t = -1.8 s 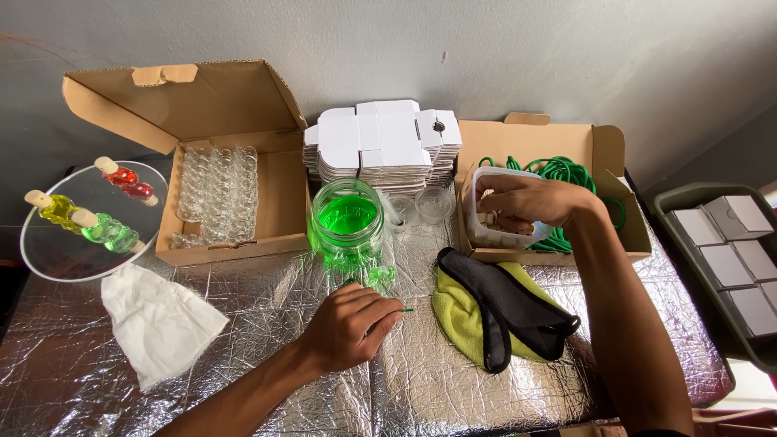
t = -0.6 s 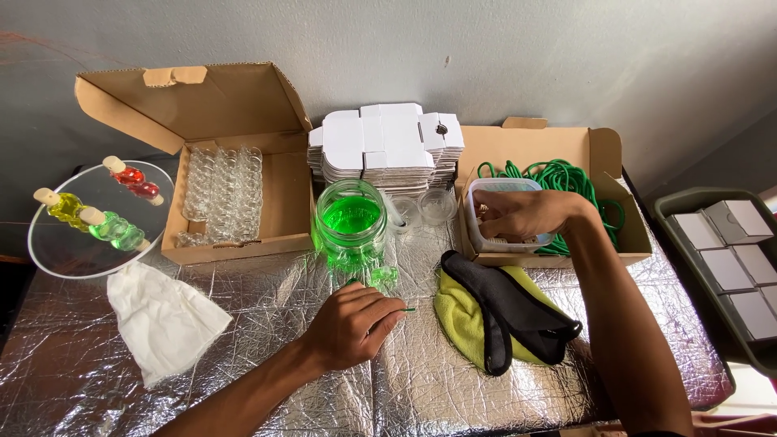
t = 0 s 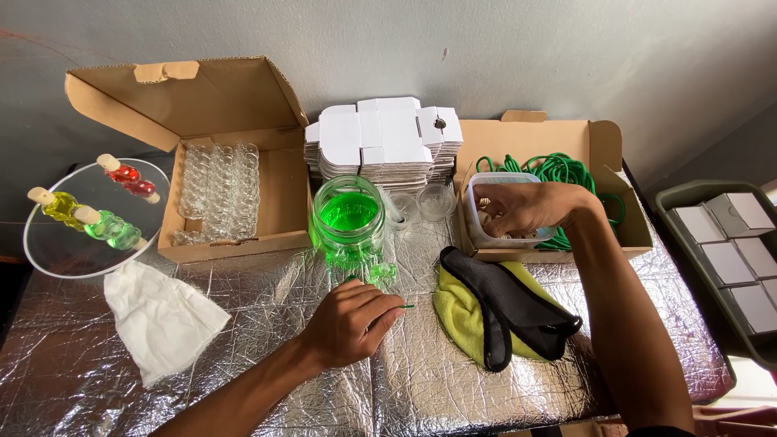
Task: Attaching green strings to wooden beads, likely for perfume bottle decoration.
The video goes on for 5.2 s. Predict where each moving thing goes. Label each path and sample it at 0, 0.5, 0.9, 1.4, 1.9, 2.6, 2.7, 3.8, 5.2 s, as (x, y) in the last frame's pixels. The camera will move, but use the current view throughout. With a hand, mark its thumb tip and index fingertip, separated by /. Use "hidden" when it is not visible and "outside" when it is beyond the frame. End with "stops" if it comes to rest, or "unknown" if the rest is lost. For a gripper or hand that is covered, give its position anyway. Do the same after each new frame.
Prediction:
green string: (402, 307) (402, 307) (397, 304) (366, 304) (353, 298) (356, 294) (356, 293) (353, 297) (379, 277)
left hand: (401, 312)/(404, 307) (401, 311)/(404, 307) (400, 308)/(403, 304) (391, 301)/(394, 292) (376, 292)/(382, 284) (378, 290)/(383, 279) (379, 290)/(384, 280) (375, 288)/(383, 288) (379, 284)/(375, 277)
right hand: (494, 234)/(497, 216) (487, 233)/(484, 219) (496, 220)/(475, 190) (494, 223)/(474, 202) (489, 211)/(478, 185) (401, 286)/(388, 272) (397, 286)/(384, 274) (386, 286)/(377, 278) (416, 264)/(404, 265)

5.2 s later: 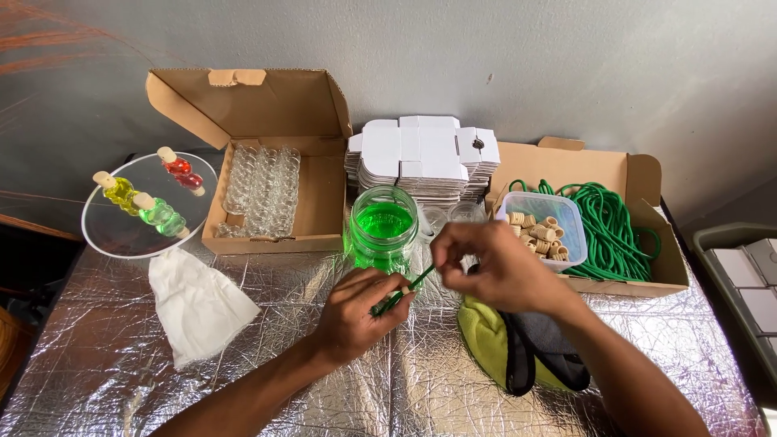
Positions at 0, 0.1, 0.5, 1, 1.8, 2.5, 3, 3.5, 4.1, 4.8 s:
green string: (410, 286) (428, 271) (478, 251) (467, 315) (469, 305) (460, 315) (469, 311) (411, 296) (413, 301) (467, 274)
ribbed wooden cap: hidden hidden hidden (403, 302) (412, 302) (402, 290) (396, 281) (401, 297) (401, 303) (405, 329)
small wooden bead: hidden hidden hidden (419, 301) (434, 290) (428, 289) (429, 279) hidden hidden hidden
left hand: (409, 293)/(405, 286) (411, 295)/(405, 288) (408, 296)/(405, 282) (420, 312)/(420, 294) (421, 315)/(415, 277) (400, 294)/(409, 286) (399, 288)/(404, 273) (424, 312)/(419, 272) (417, 308)/(416, 296) (414, 332)/(419, 326)
right hand: (449, 277)/(437, 278) (472, 257)/(461, 255) (563, 202)/(567, 200) (484, 322)/(456, 274) (457, 283)/(456, 288) (425, 306)/(417, 292) (432, 287)/(429, 296) (426, 285)/(437, 303) (420, 292)/(439, 312) (512, 221)/(547, 248)

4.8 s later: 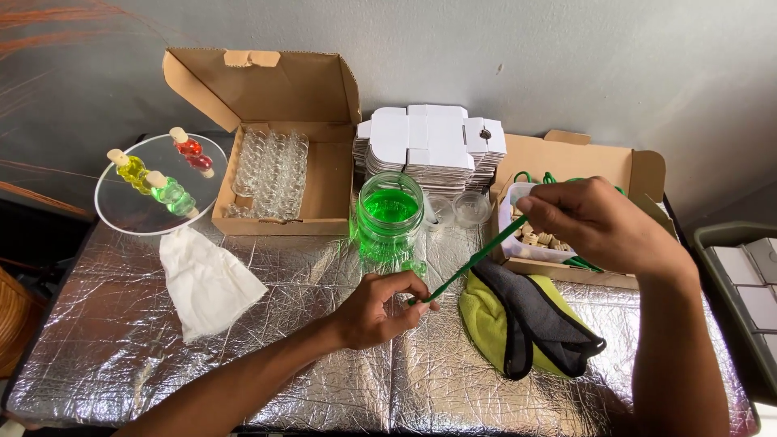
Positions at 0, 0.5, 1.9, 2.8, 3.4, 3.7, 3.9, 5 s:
green string: (476, 259) (434, 260) (452, 260) (437, 301) (437, 291) (439, 295) (443, 298) (449, 276)
ribbed wooden cap: (414, 310) (418, 330) (397, 272) (404, 270) (397, 261) (404, 268) (404, 269) (402, 282)
small wooden bead: hidden hidden (405, 264) (421, 271) (417, 257) (422, 262) (422, 264) (419, 274)
left hand: (422, 314)/(426, 309) (410, 311)/(428, 269) (408, 280)/(406, 263) (416, 279)/(415, 262) (407, 270)/(409, 250) (417, 280)/(414, 252) (418, 279)/(415, 251) (426, 287)/(425, 263)
right hand: (522, 208)/(555, 235) (453, 263)/(442, 249) (544, 270)/(535, 254) (431, 281)/(427, 274) (436, 267)/(427, 257) (430, 270)/(421, 256) (434, 269)/(422, 256) (434, 277)/(428, 277)

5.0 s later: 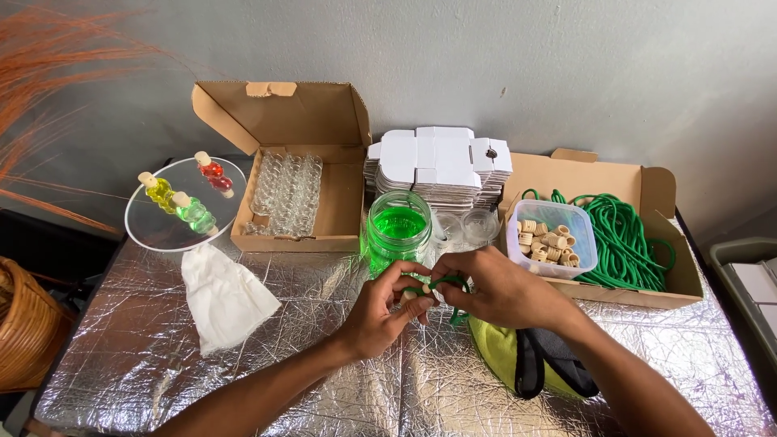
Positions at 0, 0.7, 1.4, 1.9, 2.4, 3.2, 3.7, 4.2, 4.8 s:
green string: (455, 291) (448, 299) (456, 272) (474, 273) (472, 259) (480, 265) (487, 261) (494, 243) (466, 280)
ribbed wooden cap: (409, 296) (419, 319) (404, 287) hidden hidden hidden hidden hidden (462, 308)
small wooden bead: (426, 289) (425, 287) (425, 284) (428, 303) hidden hidden hidden hidden (463, 300)
left hand: (432, 302)/(432, 279) (429, 341)/(439, 278) (416, 293)/(427, 273) (426, 308)/(436, 312) (418, 296)/(420, 301) (418, 298)/(420, 303) (423, 306)/(420, 311) (424, 306)/(419, 311) (431, 327)/(435, 275)
right hand: (441, 292)/(435, 292) (447, 308)/(444, 318) (484, 268)/(471, 267) (519, 245)/(516, 246) (534, 233)/(529, 235) (567, 233)/(549, 244) (560, 215)/(560, 216) (568, 178)/(567, 188) (477, 277)/(470, 272)

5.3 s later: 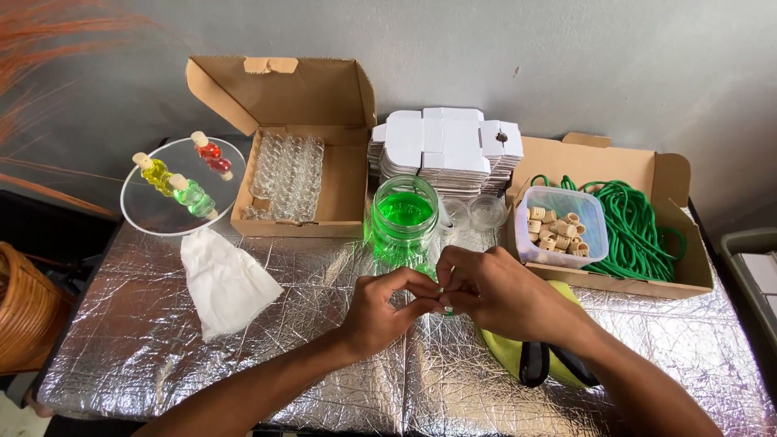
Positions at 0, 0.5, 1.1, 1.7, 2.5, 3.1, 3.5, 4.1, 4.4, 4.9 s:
green string: (447, 306) (431, 294) (442, 279) (442, 284) (438, 285) (438, 295) (454, 297) (461, 299) (459, 308) (449, 325)
left hand: (443, 310)/(436, 291) (418, 270)/(424, 257) (428, 288)/(421, 281) (430, 293)/(428, 279) (417, 276)/(418, 272) (423, 290)/(429, 275) (428, 292)/(429, 283) (427, 293)/(429, 283) (430, 302)/(427, 281) (451, 346)/(456, 319)
right hand: (447, 301)/(448, 290) (436, 263)/(420, 234) (440, 288)/(429, 277) (442, 290)/(437, 286) (447, 292)/(443, 283) (445, 299)/(444, 295) (434, 305)/(438, 276) (443, 294)/(441, 283) (433, 308)/(431, 291) (440, 306)/(432, 302)

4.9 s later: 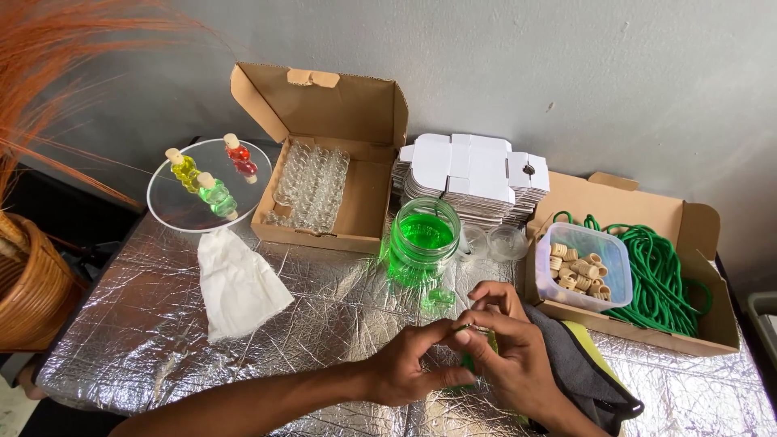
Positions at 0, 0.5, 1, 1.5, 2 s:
green string: (470, 356) (522, 295) (511, 287) (486, 295) (468, 331)
ribbed wooden cap: hidden hidden (412, 292) (409, 279) (431, 298)
small wooden bead: hidden hidden (424, 288) (422, 272) (446, 304)
left hand: (471, 379)/(478, 350) (443, 330)/(450, 349) (427, 301)/(434, 288) (421, 291)/(412, 275) (441, 313)/(442, 288)
right hand: (461, 334)/(453, 329) (590, 268)/(581, 263) (593, 284)/(592, 283) (558, 309)/(554, 303) (467, 349)/(483, 297)

